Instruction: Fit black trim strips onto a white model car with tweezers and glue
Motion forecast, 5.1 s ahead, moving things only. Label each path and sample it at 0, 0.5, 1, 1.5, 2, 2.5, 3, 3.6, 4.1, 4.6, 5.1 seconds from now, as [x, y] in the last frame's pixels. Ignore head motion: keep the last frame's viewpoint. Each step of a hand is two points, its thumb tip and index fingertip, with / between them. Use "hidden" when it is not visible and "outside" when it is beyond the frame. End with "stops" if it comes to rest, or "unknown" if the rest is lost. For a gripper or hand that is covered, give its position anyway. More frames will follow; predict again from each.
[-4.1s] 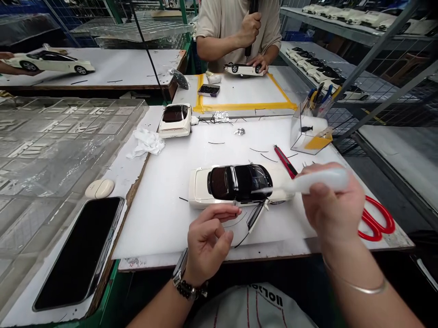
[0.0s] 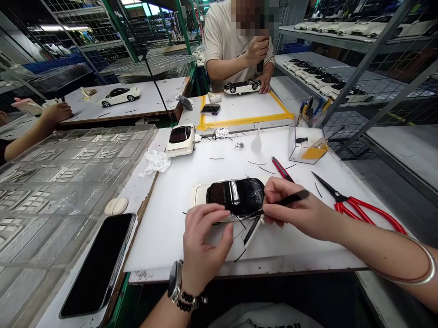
black tweezers: [286, 200] [281, 204] [279, 201] [278, 204] [277, 206] [278, 207] [277, 208] [255, 198] [270, 195] [265, 201] [271, 201]
left hand: [228, 224]/[230, 216] [233, 210]/[233, 194] stops
right hand: [264, 209]/[276, 205] [266, 212]/[273, 208] [266, 210]/[274, 206] [265, 212]/[272, 208] [265, 213]/[272, 209] [265, 213]/[273, 210] [264, 214]/[272, 209] [250, 206]/[249, 204] [259, 199]/[264, 199] [257, 205]/[260, 206] [260, 203]/[263, 204]

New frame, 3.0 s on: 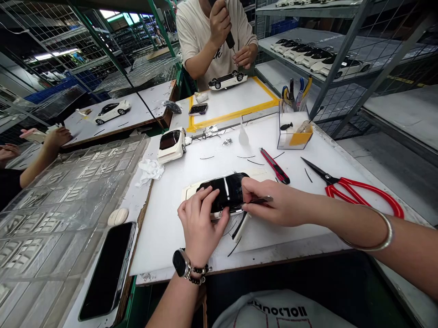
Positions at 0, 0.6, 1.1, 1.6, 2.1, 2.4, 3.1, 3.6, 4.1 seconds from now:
black tweezers: [259, 200] [239, 194] [251, 189] [247, 195] [252, 195] [249, 197] [248, 199] [247, 199] [246, 205]
right hand: [247, 208]/[253, 203] [233, 202]/[232, 200] [242, 194]/[245, 194] [240, 200]/[242, 201] [242, 198]/[244, 199] [240, 200]/[242, 201] [241, 200]/[242, 203] [240, 201]/[242, 203] [238, 205]/[239, 209]

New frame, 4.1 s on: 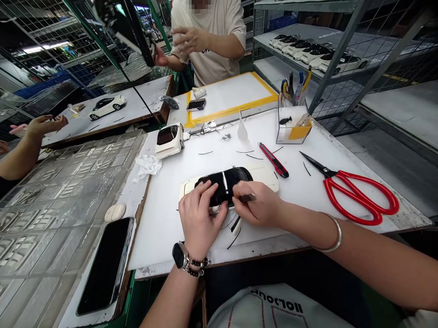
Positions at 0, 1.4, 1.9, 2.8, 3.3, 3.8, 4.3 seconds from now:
black tweezers: [245, 198] [230, 191] [244, 188] [375, 91] [351, 86] [306, 214] [270, 186]
left hand: [222, 201]/[217, 186] [222, 202]/[217, 187] [222, 202]/[217, 187] [206, 204]/[210, 194] [204, 208]/[211, 204] [198, 211]/[203, 210] [195, 212]/[200, 210]
right hand: [238, 198]/[239, 201] [228, 195]/[227, 194] [235, 192]/[237, 194] [373, 74]/[362, 75] [316, 99]/[317, 92] [275, 242]/[281, 241] [243, 195]/[242, 193]

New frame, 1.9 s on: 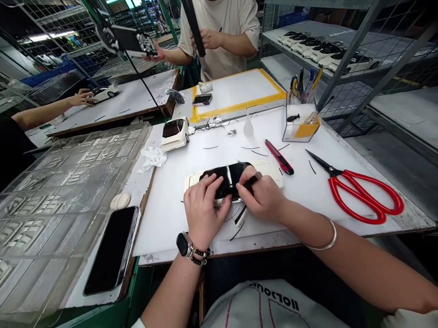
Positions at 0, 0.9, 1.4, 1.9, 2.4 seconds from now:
black tweezers: [249, 181] [389, 87] [363, 84] [313, 206] [278, 178]
left hand: [226, 195]/[222, 180] [211, 196]/[215, 186] [209, 199]/[216, 196] [203, 202]/[208, 201] [200, 203]/[205, 201]
right hand: [241, 185]/[242, 187] [389, 70]/[377, 71] [326, 96]/[327, 90] [279, 233]/[287, 231] [249, 188]/[249, 185]

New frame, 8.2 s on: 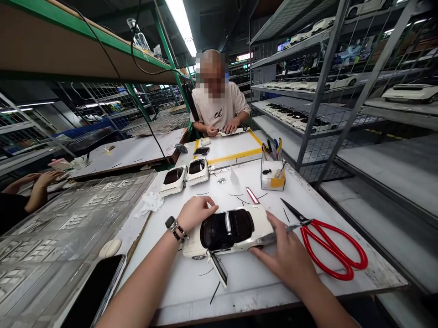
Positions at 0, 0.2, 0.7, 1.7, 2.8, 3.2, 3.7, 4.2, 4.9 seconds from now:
black tweezers: [289, 229] [286, 228] [287, 229] [324, 265] [253, 276] [253, 280] [226, 185] [219, 169] [221, 170]
thin black trim strip: hidden hidden hidden hidden [219, 257] [228, 268] [224, 255] stops
left hand: [219, 206]/[214, 209] [216, 206]/[215, 206] [207, 204]/[208, 205] [203, 201]/[194, 204] [213, 235]/[216, 231] [227, 255]/[227, 256] [221, 263]/[217, 261] stops
right hand: [255, 244]/[266, 214] [256, 246]/[266, 218] [256, 247]/[265, 218] [353, 267]/[323, 264] [244, 262]/[258, 276] [246, 264]/[259, 279] [217, 189]/[222, 184] [216, 174]/[218, 173] [218, 175]/[220, 173]

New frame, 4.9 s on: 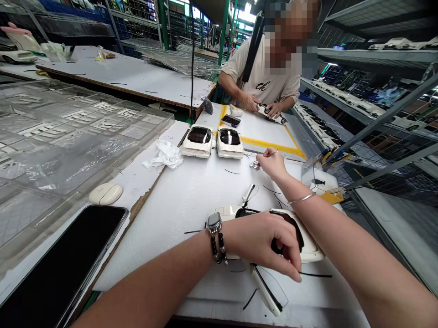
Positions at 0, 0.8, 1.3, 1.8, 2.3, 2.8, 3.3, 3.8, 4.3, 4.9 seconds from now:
black tweezers: [267, 155] [267, 155] [263, 157] [315, 161] outside outside outside outside outside outside
thin black trim strip: [316, 275] [316, 273] [316, 272] [322, 267] hidden hidden hidden hidden hidden hidden
tiny silver part: hidden hidden hidden [260, 160] [362, 281] [331, 263] [335, 267] stops
left hand: [305, 286]/[296, 277] [312, 289]/[296, 276] [312, 293]/[294, 276] [315, 273]/[305, 268] [331, 265]/[331, 264] [335, 268]/[335, 267] [330, 265]/[338, 268] [328, 264]/[338, 269] [330, 265]/[338, 268] [340, 272]/[334, 266]
right hand: [260, 158]/[264, 158] [259, 158]/[263, 157] [256, 161]/[259, 159] [289, 161]/[304, 161] outside outside outside outside outside [388, 325]/outside

